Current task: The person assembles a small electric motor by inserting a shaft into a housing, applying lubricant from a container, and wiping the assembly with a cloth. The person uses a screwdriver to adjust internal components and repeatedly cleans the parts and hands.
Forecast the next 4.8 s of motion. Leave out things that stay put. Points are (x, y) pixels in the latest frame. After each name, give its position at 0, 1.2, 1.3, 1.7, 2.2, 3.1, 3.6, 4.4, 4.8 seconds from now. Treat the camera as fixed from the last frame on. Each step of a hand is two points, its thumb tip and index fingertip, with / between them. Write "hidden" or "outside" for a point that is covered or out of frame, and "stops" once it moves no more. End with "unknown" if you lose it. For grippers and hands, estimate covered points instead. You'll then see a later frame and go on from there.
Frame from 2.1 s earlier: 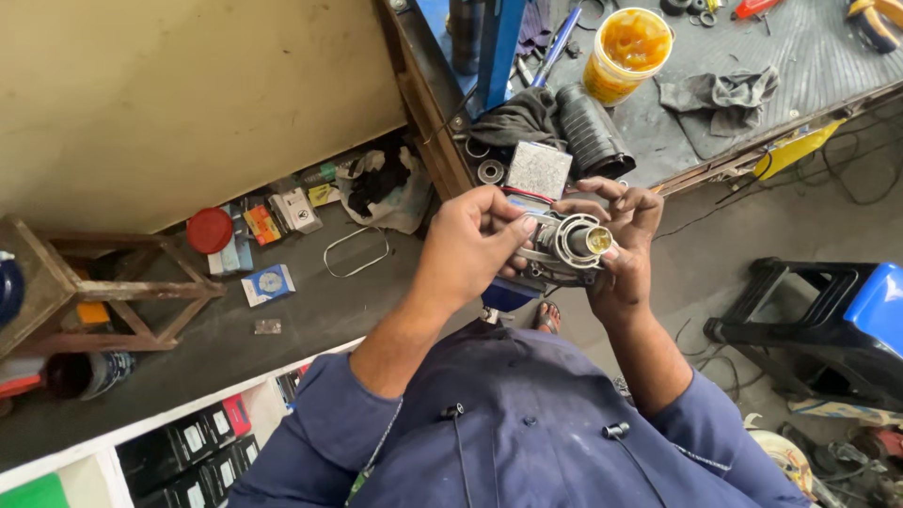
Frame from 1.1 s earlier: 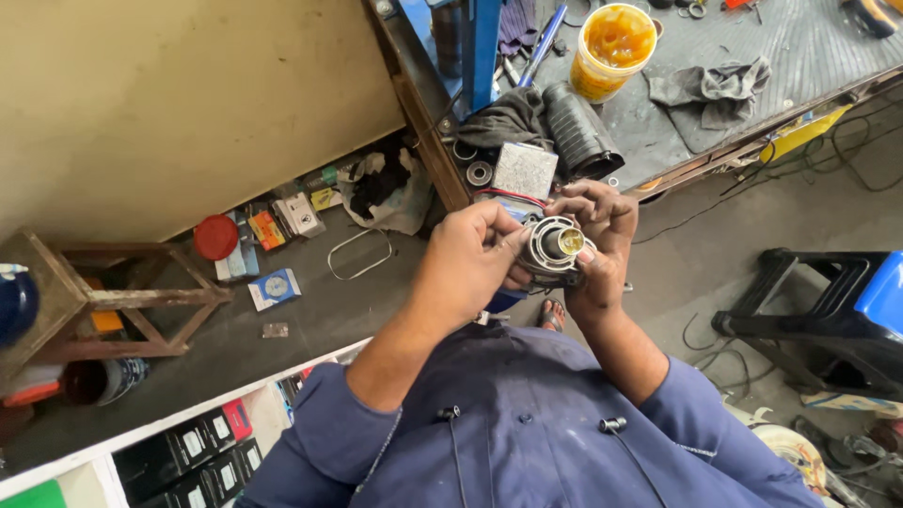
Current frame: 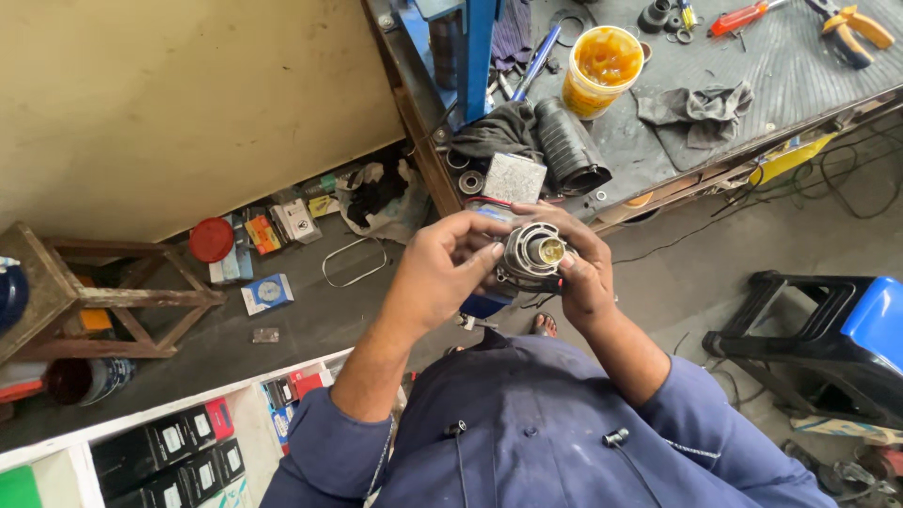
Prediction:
grey cloth rag: (694, 110) (694, 110) (694, 110) (694, 110) (694, 110) (692, 105) (704, 182) outside outside
left hand: (501, 251)/(508, 234) (494, 253)/(493, 253) (489, 257)/(489, 254) (495, 247)/(478, 260) (487, 250)/(482, 257) (722, 261)/(712, 245) (820, 224)/(759, 182) outside outside
right hand: (562, 260)/(524, 231) (582, 241)/(526, 207) (585, 233)/(527, 214) (588, 239)/(542, 209) (589, 245)/(552, 193) (720, 115)/(721, 105) (791, 170)/(745, 160) outside outside

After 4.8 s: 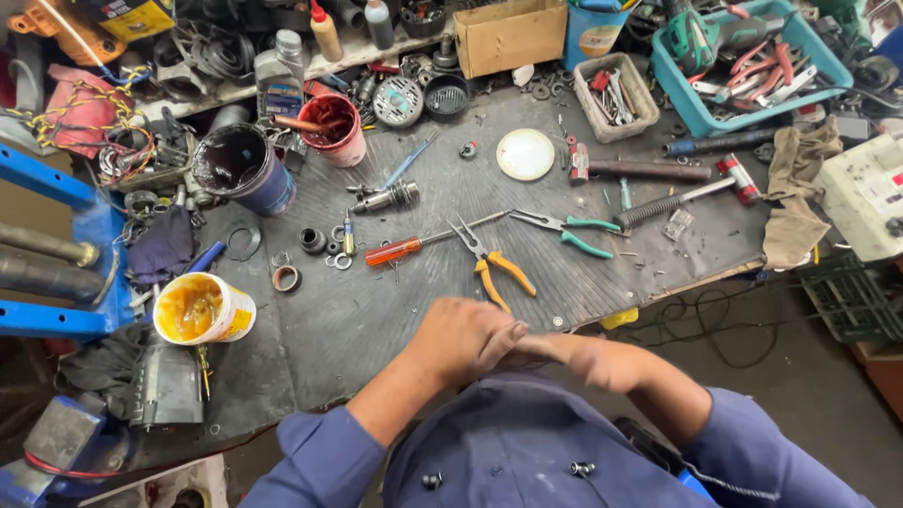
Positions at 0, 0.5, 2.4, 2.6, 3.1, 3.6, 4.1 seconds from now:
grey cloth rag: (557, 306) (569, 317) (339, 312) stops
green-handled screwdriver with yellow shaft: hidden hidden (421, 280) outside outside outside outside
left hand: (520, 329)/(501, 337) (552, 343)/(580, 309) (345, 483)/(300, 456) outside outside outside outside
right hand: (573, 373)/(499, 343) (564, 323)/(546, 236) (375, 343)/(350, 317) outside outside outside outside

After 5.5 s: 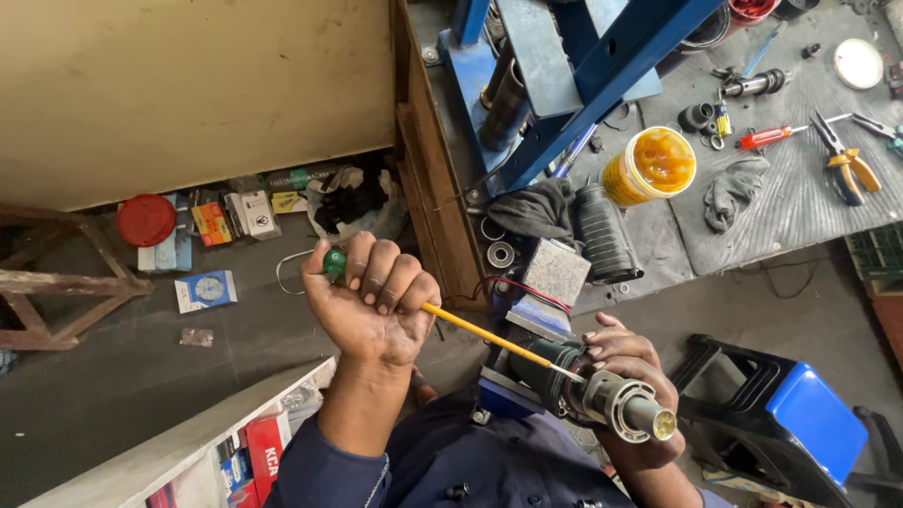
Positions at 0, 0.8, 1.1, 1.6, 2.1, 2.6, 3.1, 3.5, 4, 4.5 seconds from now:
grey cloth rag: (732, 192) (732, 192) (732, 192) (732, 192) (732, 192) (732, 192) (732, 192) (738, 181) (776, 234) (745, 243)
green-handled screwdriver with yellow shaft: (449, 317) hidden hidden hidden hidden outside outside outside outside outside
left hand: (321, 237)/(352, 287) (420, 345)/(458, 414) outside outside outside outside (814, 244)/(832, 222) (751, 203)/(743, 188) (778, 187)/(755, 208) (755, 225)/(747, 220)
right hand: (657, 423)/(595, 372) (649, 418)/(596, 363) (641, 392)/(593, 343) (625, 376)/(595, 322) (653, 415)/(624, 323) (812, 373)/(768, 327) (800, 335)/(779, 327) (784, 335)/(771, 323) (786, 332)/(775, 313) (821, 299)/(815, 281)

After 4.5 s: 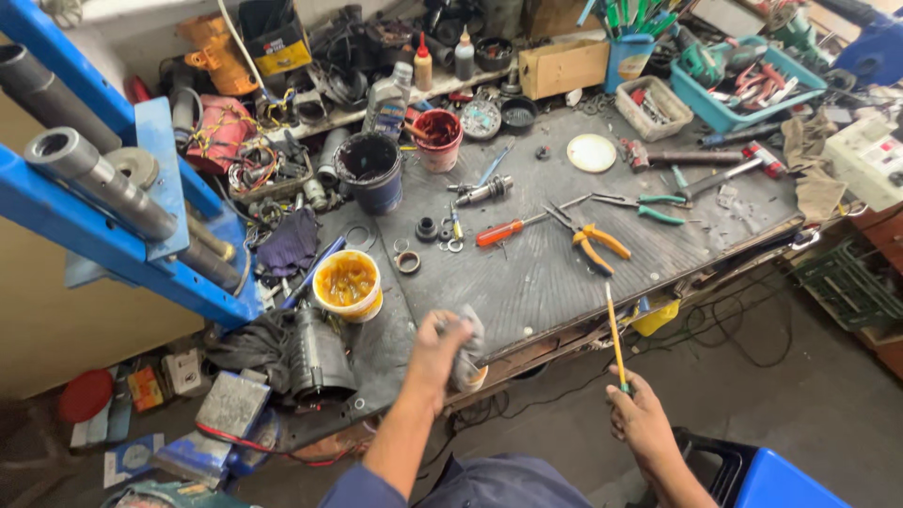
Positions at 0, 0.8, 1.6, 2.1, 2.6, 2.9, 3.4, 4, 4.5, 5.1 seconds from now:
grey cloth rag: (466, 346) (539, 359) (494, 431) (474, 380) (532, 402) (477, 394) (424, 403) (450, 432) (496, 401) (479, 304)
green-handled screwdriver with yellow shaft: (617, 346) (572, 148) stops
left hand: (463, 328)/(458, 324) (489, 390)/(520, 347) (496, 446)/(483, 429) (480, 398)/(449, 353) (429, 401)/(453, 373) (475, 390)/(456, 367) (422, 395)/(447, 380) (427, 408)/(435, 428) (484, 452)/(513, 387) (448, 474)/(447, 454)
right hand: (606, 388)/(606, 368) (521, 359)/(525, 342) (582, 375)/(478, 440) (462, 371)/(542, 307) (475, 367)/(521, 309) (456, 368)/(501, 336) (443, 459)/(405, 454) (485, 457)/(452, 430) (496, 366)/(492, 357) (477, 298)/(470, 289)

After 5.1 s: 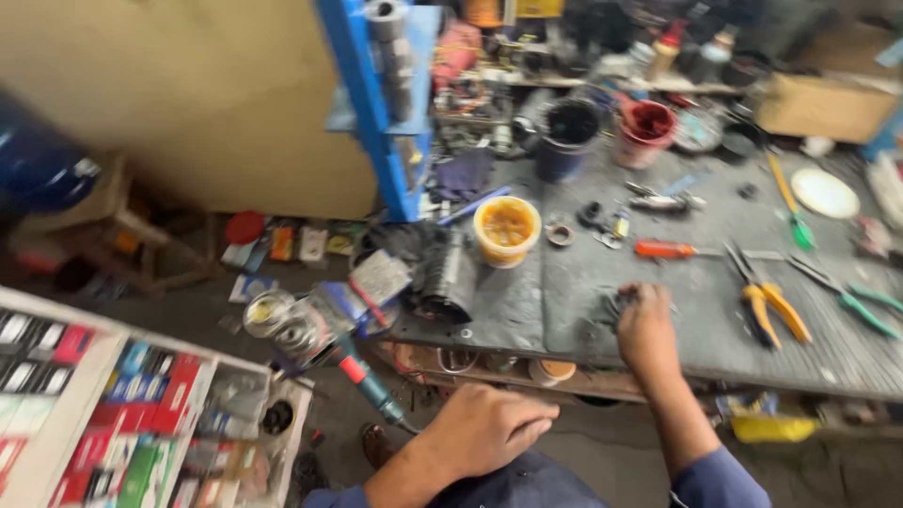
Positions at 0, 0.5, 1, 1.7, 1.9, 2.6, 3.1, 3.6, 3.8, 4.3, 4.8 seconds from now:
grey cloth rag: (621, 305) (603, 316) (603, 316) (603, 316) (603, 316) (603, 316) (603, 316) (603, 316) (594, 317) (568, 343) (662, 294)
left hand: (546, 429)/(550, 413) (350, 411)/(359, 395) (274, 340)/(254, 297) (269, 327)/(278, 291) (267, 326)/(278, 293) (215, 334)/(219, 310) (226, 328)/(226, 313) (272, 371)/(250, 341) (411, 401)/(406, 372) (564, 353)/(555, 336) (581, 383)/(576, 339)
right hand: (623, 298)/(619, 286) (544, 308)/(538, 291) (309, 372)/(329, 299) (291, 350)/(297, 317) (289, 349)/(294, 318) (292, 368)/(310, 313) (318, 387)/(320, 343) (566, 336)/(586, 304) (591, 336)/(599, 312) (567, 353)/(568, 342) (663, 312)/(653, 276)

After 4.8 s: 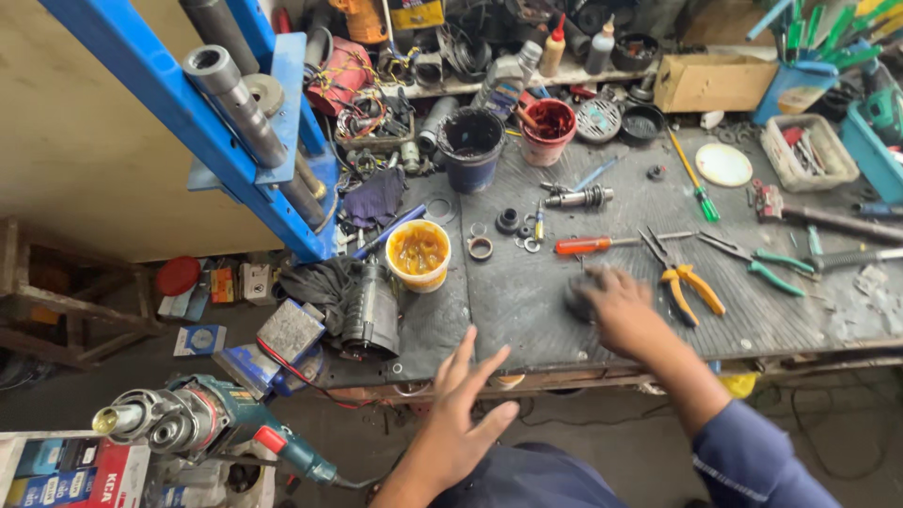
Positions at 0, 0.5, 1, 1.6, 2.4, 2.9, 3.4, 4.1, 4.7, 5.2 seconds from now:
small steel shaft with ribbed head: (556, 188) (548, 183) (550, 206) (389, 416) (140, 437) (154, 412) (128, 434) (282, 317) (363, 256) (108, 474)
left hand: (508, 412)/(500, 363) (413, 453)/(419, 441) (391, 458)/(396, 443) (364, 444)/(351, 422) (114, 456)/(108, 441) (153, 427)/(101, 456) (115, 452)/(125, 437) (427, 239)/(423, 240) (351, 258)/(359, 261) (95, 489)/(71, 478)
right hand: (588, 313)/(573, 278) (534, 190)/(540, 179) (533, 209)/(534, 207) (411, 396)/(399, 395) (400, 441)/(387, 437) (370, 458)/(359, 455) (320, 488)/(310, 477) (466, 450)/(457, 436) (477, 406)/(466, 401) (359, 473)/(350, 461)

